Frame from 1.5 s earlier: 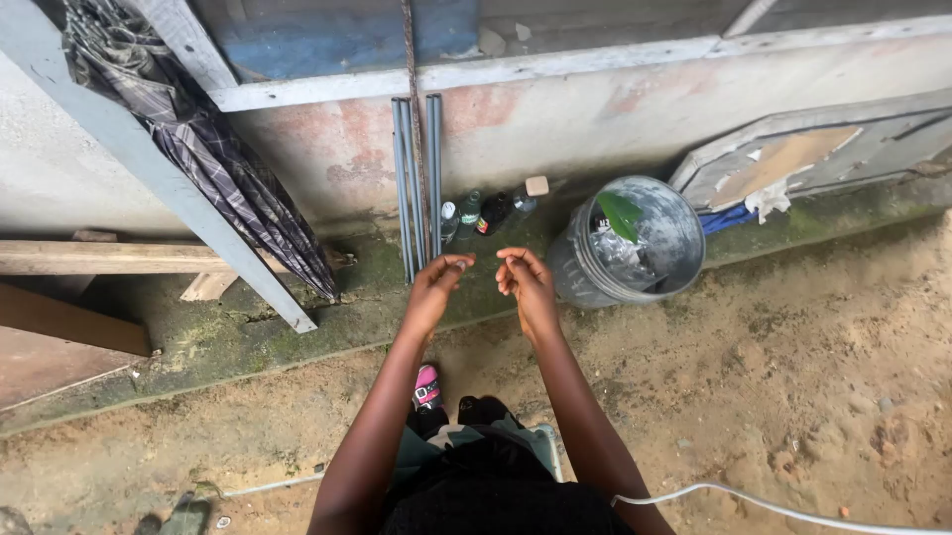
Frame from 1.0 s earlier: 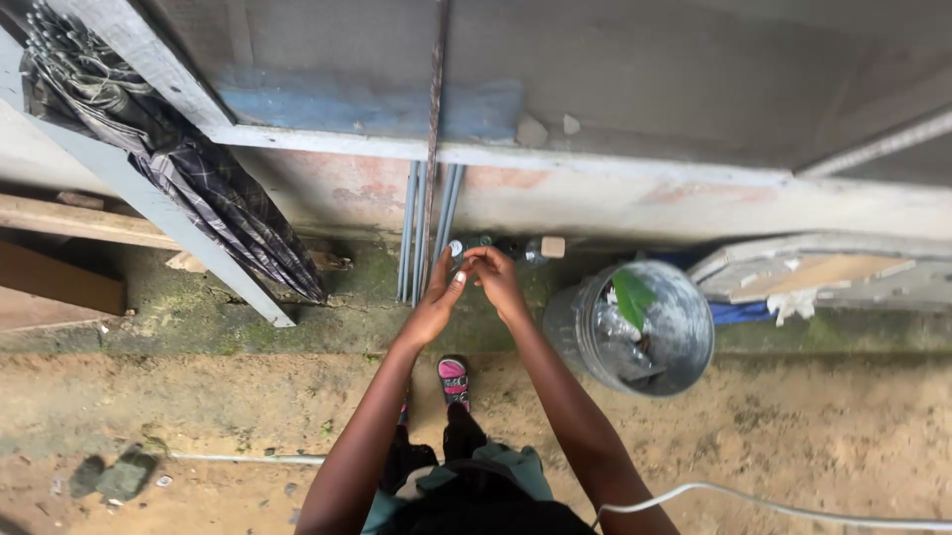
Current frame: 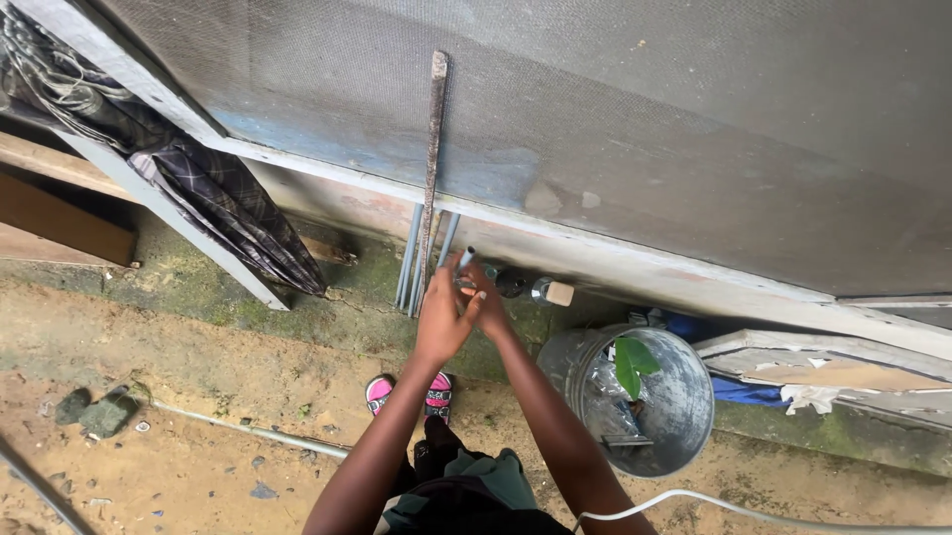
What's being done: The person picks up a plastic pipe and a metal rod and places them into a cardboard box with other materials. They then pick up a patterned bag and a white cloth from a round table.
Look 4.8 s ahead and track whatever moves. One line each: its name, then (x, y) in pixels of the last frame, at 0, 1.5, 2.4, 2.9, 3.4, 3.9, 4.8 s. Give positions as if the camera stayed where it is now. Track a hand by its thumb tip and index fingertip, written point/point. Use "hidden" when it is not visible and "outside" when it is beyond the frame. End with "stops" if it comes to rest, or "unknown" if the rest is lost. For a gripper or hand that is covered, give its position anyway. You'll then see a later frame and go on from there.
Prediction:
grey plastic pipe: (463, 267) (196, 465) outside outside outside outside outside
left hand: (480, 296)/(455, 253) outside outside outside outside outside outside
right hand: (452, 294)/(458, 268) (240, 500)/(251, 488) outside outside outside outside outside

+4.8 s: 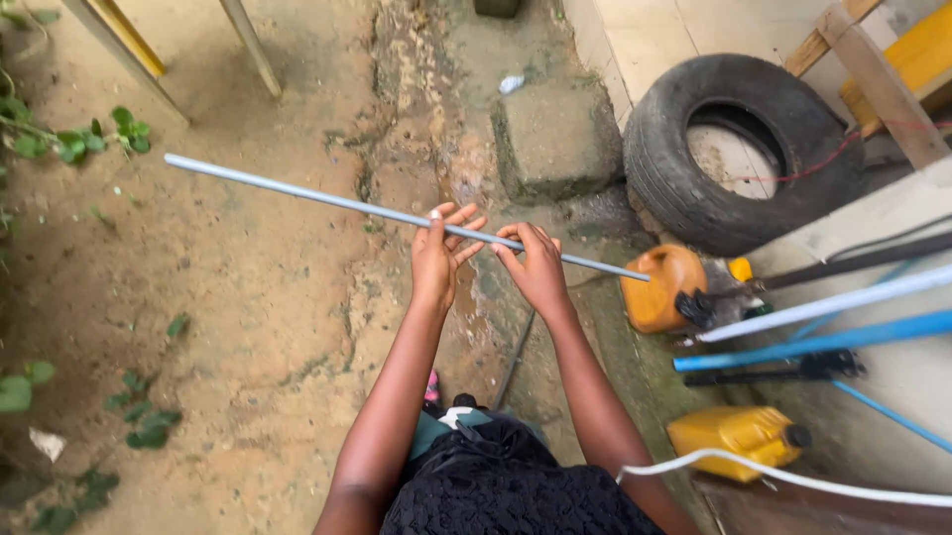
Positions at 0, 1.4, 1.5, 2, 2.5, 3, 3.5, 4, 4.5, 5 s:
grey plastic pipe: (424, 221) outside outside outside outside outside outside outside outside outside
left hand: (439, 211)/(458, 205) outside outside outside outside outside outside outside outside outside
right hand: (495, 247)/(503, 238) outside outside outside outside outside outside outside outside outside

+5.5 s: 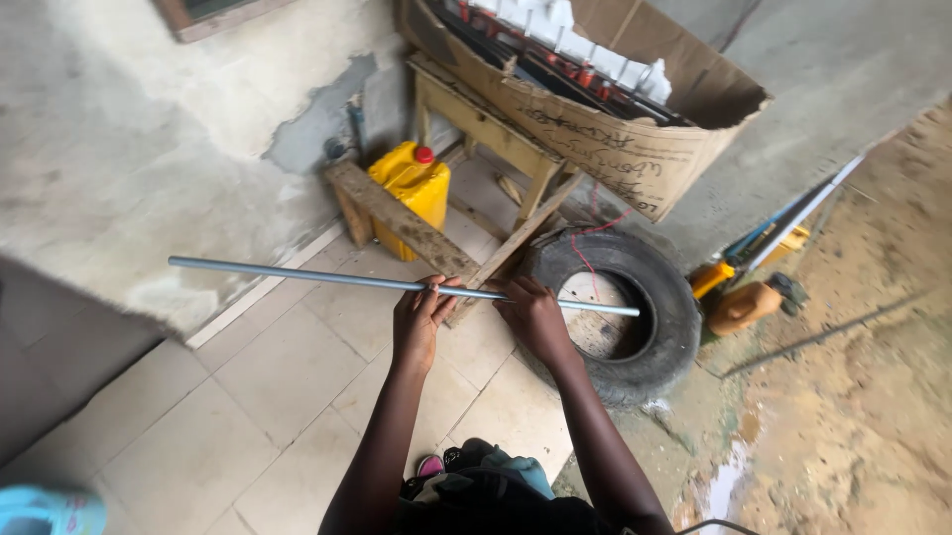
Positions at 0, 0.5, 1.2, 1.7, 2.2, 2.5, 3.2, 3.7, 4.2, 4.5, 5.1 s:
grey plastic pipe: (411, 285) (474, 162) (530, 69) (538, 30) (562, 7) (546, 36) (521, 65) stops
left hand: (431, 284)/(441, 277) (493, 166)/(503, 163) (531, 72)/(541, 77) (522, 41)/(530, 47) (518, 10)/(524, 12) (516, 41)/(521, 42) (516, 78)/(517, 58) (515, 85)/(516, 71) stops
right hand: (497, 307)/(492, 282) (548, 196)/(545, 178) (566, 82)/(564, 67) (566, 35)/(566, 24) (568, 14)/(569, 8) (555, 40)/(555, 39) (538, 74)/(537, 73) (539, 77)/(537, 73) (540, 79)/(533, 71) (540, 84)/(526, 71) (536, 84)/(516, 71)

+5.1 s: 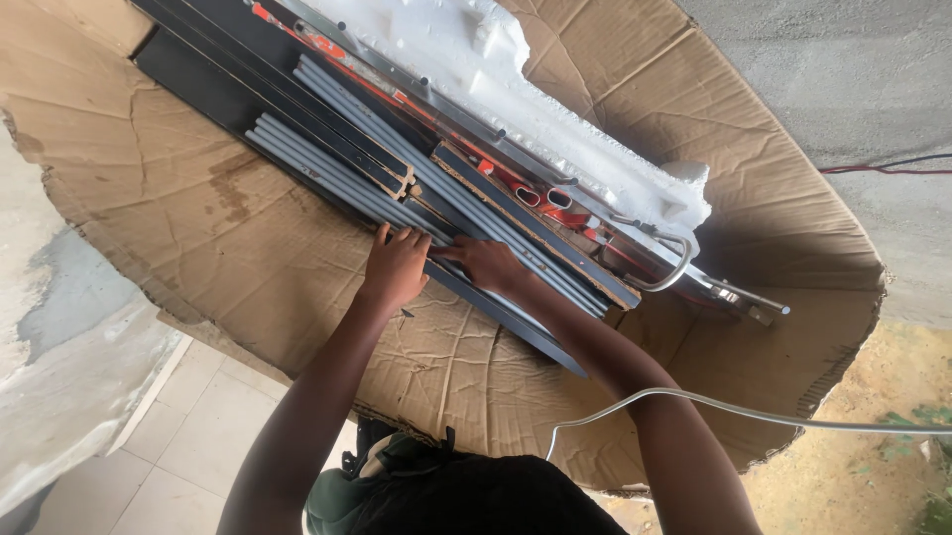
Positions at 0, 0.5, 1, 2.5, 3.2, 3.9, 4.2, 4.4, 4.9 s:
left hand: (424, 276)/(425, 233) (424, 274)/(429, 235) (440, 282)/(459, 249) (528, 318)/(524, 286) outside outside outside outside outside
right hand: (466, 269)/(426, 249) (458, 269)/(429, 241) (515, 293)/(508, 272) (542, 344)/(535, 308) outside outside outside outside outside

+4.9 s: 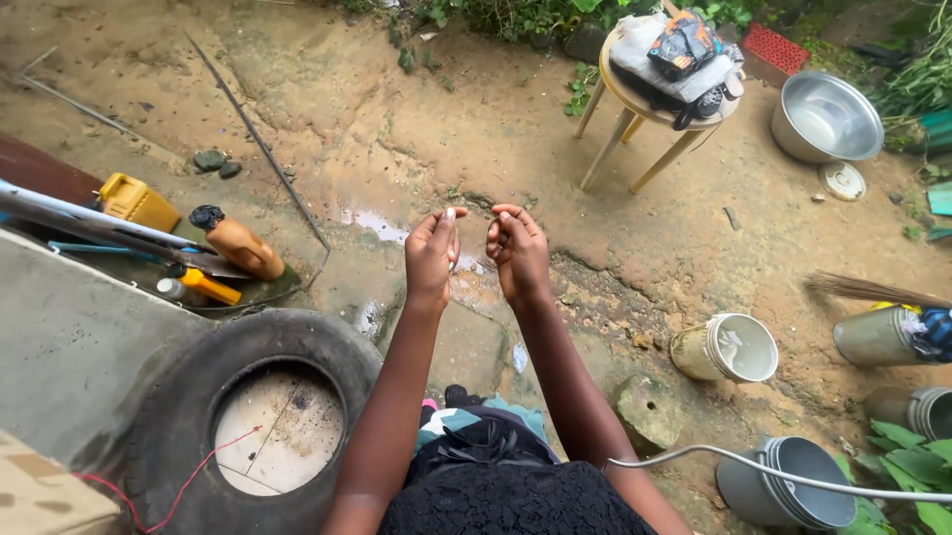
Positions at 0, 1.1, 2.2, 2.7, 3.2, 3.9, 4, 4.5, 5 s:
left hand: (448, 212)/(464, 214) (343, 44)/(352, 44) outside outside outside outside outside outside outside
right hand: (506, 215)/(498, 210) (374, 28)/(368, 28) outside outside outside outside outside outside outside

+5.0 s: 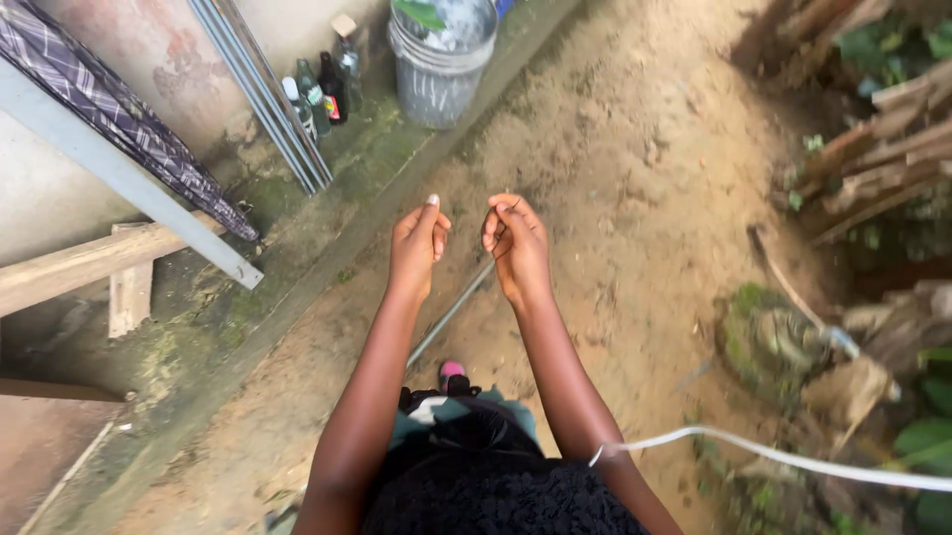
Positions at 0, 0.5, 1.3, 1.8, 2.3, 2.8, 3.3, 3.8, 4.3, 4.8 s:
rusty metal rod: (260, 67) (260, 67) (260, 67) (235, 60) (275, 84) (234, 34) (235, 78) (301, 228) (233, 439) outside
left hand: (433, 201)/(443, 227) (389, 80)/(406, 96) outside outside (263, 22)/(264, 32) (293, 42)/(306, 54) (404, 152)/(409, 159) (529, 317)/(536, 322) outside/(514, 532) outside
right hand: (503, 206)/(493, 203) (456, 65)/(446, 63) outside outside outside outside (399, 38)/(411, 69) (522, 260)/(540, 257) (403, 516)/(443, 475) outside

